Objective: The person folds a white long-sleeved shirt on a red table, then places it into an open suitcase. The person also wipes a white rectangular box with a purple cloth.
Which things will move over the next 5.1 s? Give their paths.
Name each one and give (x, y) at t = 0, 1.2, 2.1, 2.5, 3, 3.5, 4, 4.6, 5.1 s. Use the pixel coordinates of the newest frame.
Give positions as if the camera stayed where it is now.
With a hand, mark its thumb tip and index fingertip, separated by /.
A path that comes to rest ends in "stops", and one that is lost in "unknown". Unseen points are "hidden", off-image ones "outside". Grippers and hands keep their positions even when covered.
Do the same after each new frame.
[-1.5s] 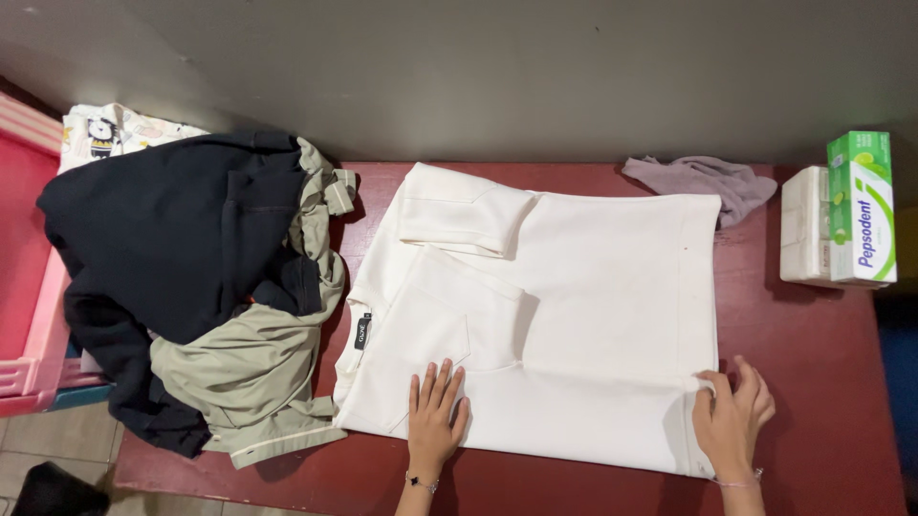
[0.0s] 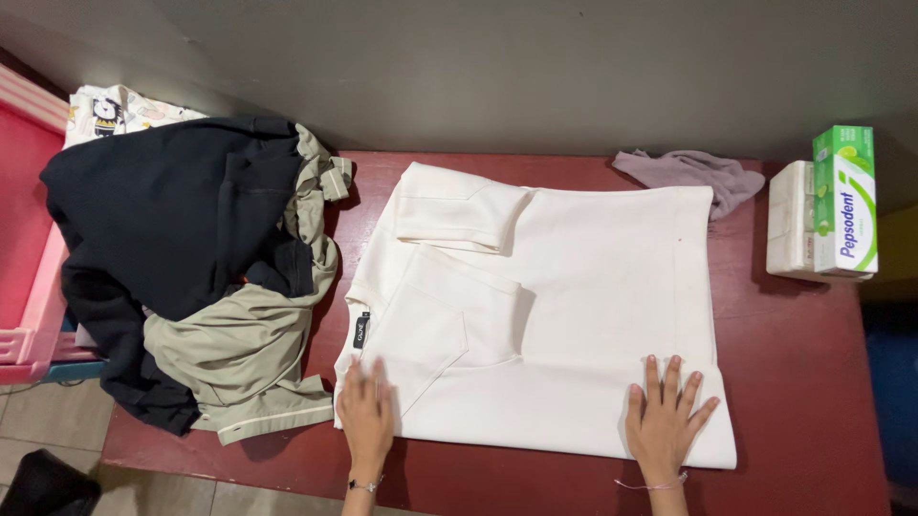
white shirt: (542, 318) (542, 318) (540, 313) (533, 309) (519, 297) (503, 284) (496, 281) (500, 290) (535, 314)
left hand: (390, 386)/(375, 358) (359, 387)/(334, 373) (360, 402)/(349, 386) (359, 405)/(346, 384) (360, 403)/(352, 379) (363, 404)/(359, 376) (362, 406)/(356, 381) (363, 403)/(355, 377) (349, 412)/(351, 394)
right hand: (635, 390)/(653, 360) (652, 391)/(671, 364) (538, 371)/(540, 353) (521, 352)/(533, 335) (448, 329)/(421, 297) (437, 305)/(410, 284) (453, 289)/(428, 255) (471, 294)/(464, 291) (561, 425)/(543, 409)

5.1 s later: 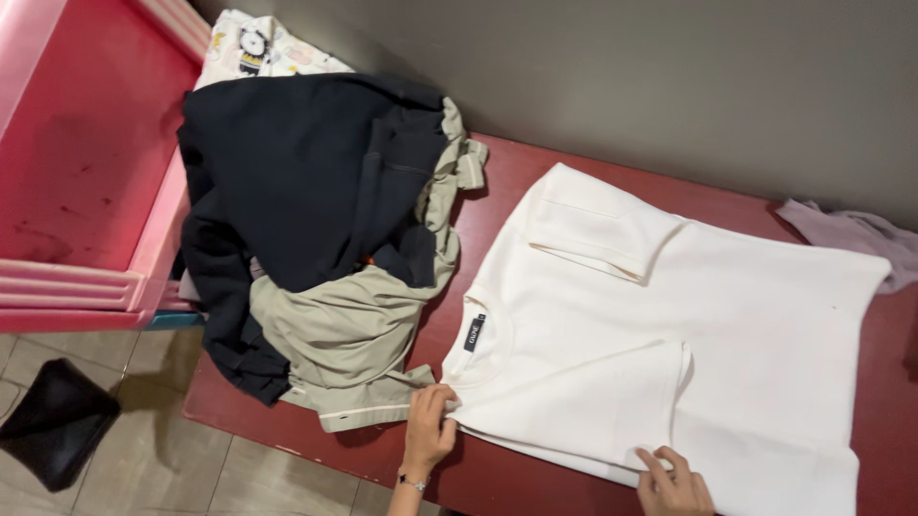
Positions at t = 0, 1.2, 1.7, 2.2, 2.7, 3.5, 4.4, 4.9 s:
left hand: (447, 419)/(451, 400) (563, 423)/(574, 388) unknown
right hand: (656, 472)/(642, 452) (655, 419)/(663, 426) (731, 457)/(766, 432) (727, 459)/(762, 437) (763, 458)/(767, 444) (670, 417)/(685, 422) (662, 425)/(690, 425) (681, 408)/(710, 378)

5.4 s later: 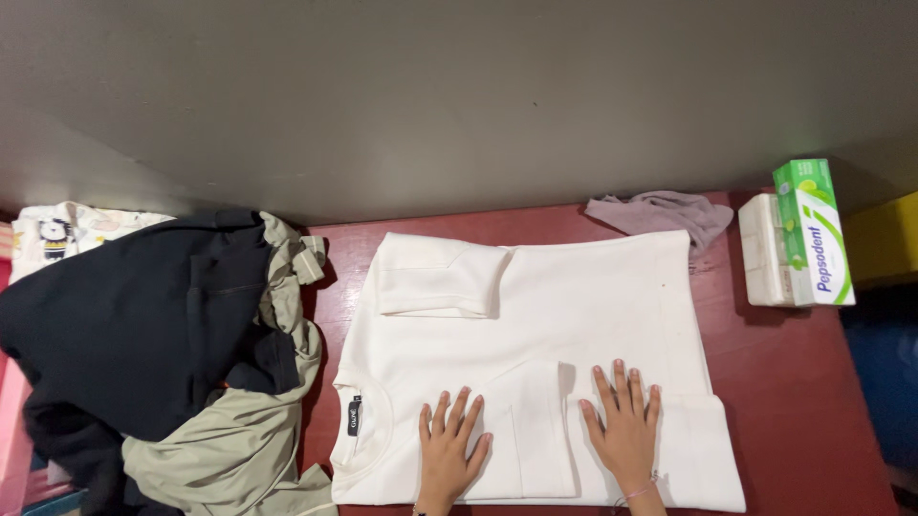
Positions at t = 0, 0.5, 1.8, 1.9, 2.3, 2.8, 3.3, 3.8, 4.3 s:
white shirt: (528, 370) (528, 370) (531, 376) (532, 377) (527, 383) (529, 393) (531, 414) (525, 435) (526, 435)
left hand: (487, 435)/(478, 398) (485, 436)/(476, 399) (391, 344)/(384, 351) (390, 347)/(383, 353) (389, 355)/(381, 362) (368, 356)/(376, 353) (353, 467)/(368, 430) outside/(373, 513) (440, 392)/(424, 365)
right hand: (585, 403)/(598, 370) (583, 405)/(595, 372) (626, 312)/(639, 258) (628, 312)/(622, 256) (632, 314)/(628, 258) (654, 312)/(647, 305) (681, 396)/(674, 382) (687, 439)/(667, 415) (690, 387)/(716, 378)

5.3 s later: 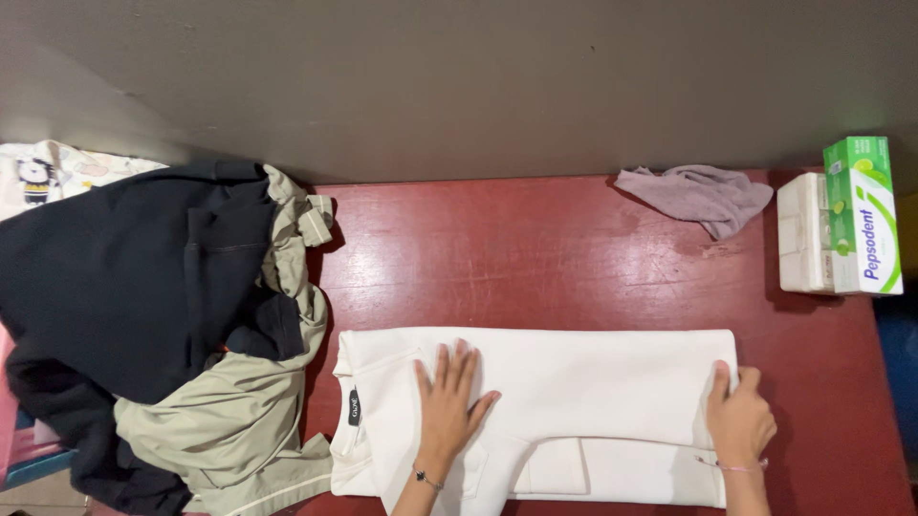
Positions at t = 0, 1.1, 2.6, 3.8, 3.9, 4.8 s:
left hand: (499, 395)/(475, 349) (424, 368)/(383, 334) (360, 443)/(379, 429) (411, 396)/(413, 376) (427, 395)/(416, 361) (435, 378)/(404, 346)
right hand: (722, 367)/(738, 376) (628, 371)/(653, 339) outside/(440, 494) (517, 431)/(529, 418) (534, 412)/(540, 400) (544, 406)/(558, 400)

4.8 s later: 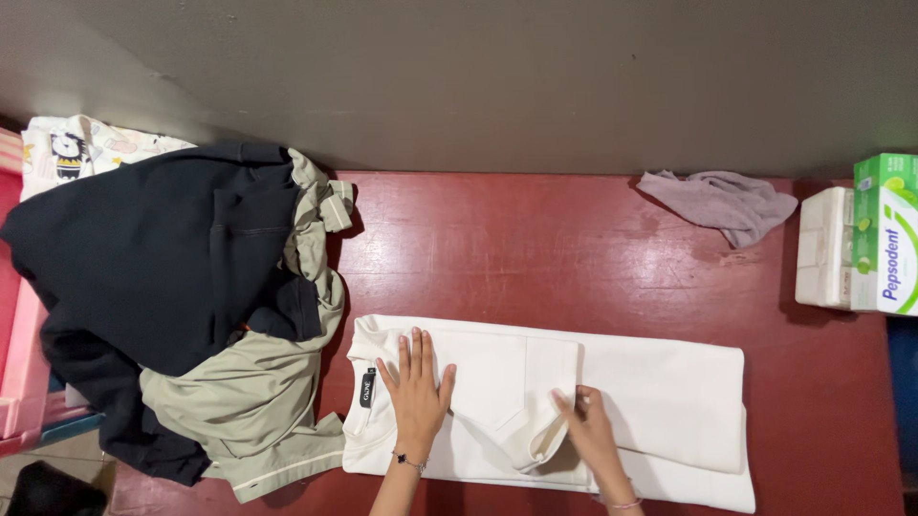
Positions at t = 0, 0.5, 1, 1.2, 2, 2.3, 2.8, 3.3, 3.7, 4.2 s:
white shirt: (548, 409) (547, 408) (543, 404) (544, 401) (536, 399) (534, 386) (522, 346) (539, 367) stops
left hand: (451, 365)/(422, 332) (452, 366)/(422, 333) (451, 364)/(421, 330) (451, 364)/(422, 330) (429, 353)/(416, 317) (421, 363)/(399, 328) (442, 419)/(426, 419) (421, 436)/(434, 412) (429, 454)/(457, 437) (437, 462)/(453, 439)
right hand: (556, 398)/(570, 392) (579, 406)/(582, 398) (562, 458)/(567, 418) (572, 445)/(580, 416) (543, 444)/(577, 423) (549, 421)/(575, 392) (569, 354)/(599, 326) (596, 437)/(592, 412) (592, 513)/(561, 477) (579, 501)/(571, 469)

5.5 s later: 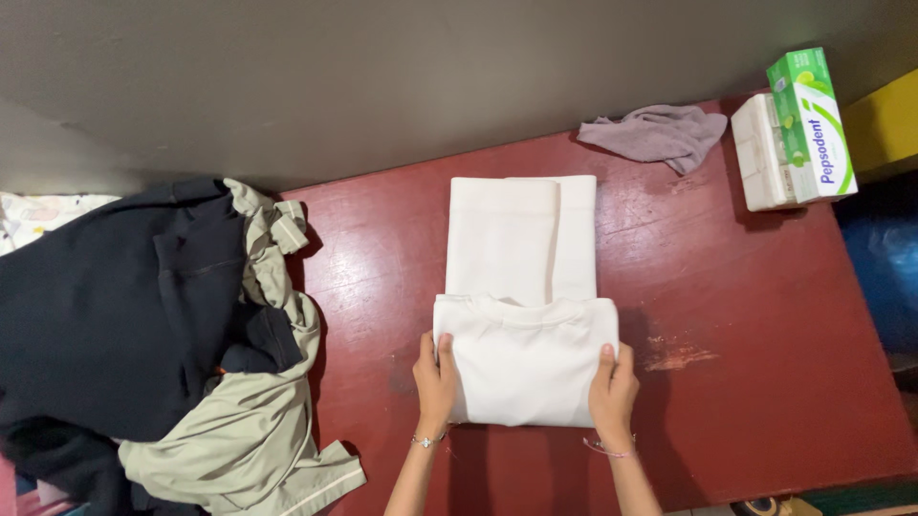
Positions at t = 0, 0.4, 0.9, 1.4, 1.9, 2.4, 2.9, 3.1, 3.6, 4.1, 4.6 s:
white shirt: (524, 308) (520, 304) (521, 306) (522, 301) (520, 309) (529, 284) (515, 321) (509, 316) stops
left hand: (446, 336)/(447, 336) (445, 316)/(436, 312) (428, 327)/(454, 304) (433, 332)/(458, 301) (446, 353)/(451, 320) (456, 300)/(451, 317) (466, 319)/(437, 314) (479, 307)/(443, 288) (498, 301)/(476, 267) (501, 302)/(474, 267) (506, 311)/(503, 275)
right hand: (605, 347)/(603, 344) (596, 329)/(605, 324) (605, 349)/(584, 314) (599, 348)/(576, 300) (591, 351)/(580, 314) (595, 303)/(599, 309) (561, 286)/(581, 254) (499, 299)/(503, 257) (504, 298)/(502, 264) (558, 278)/(571, 244) (500, 306)/(506, 265)

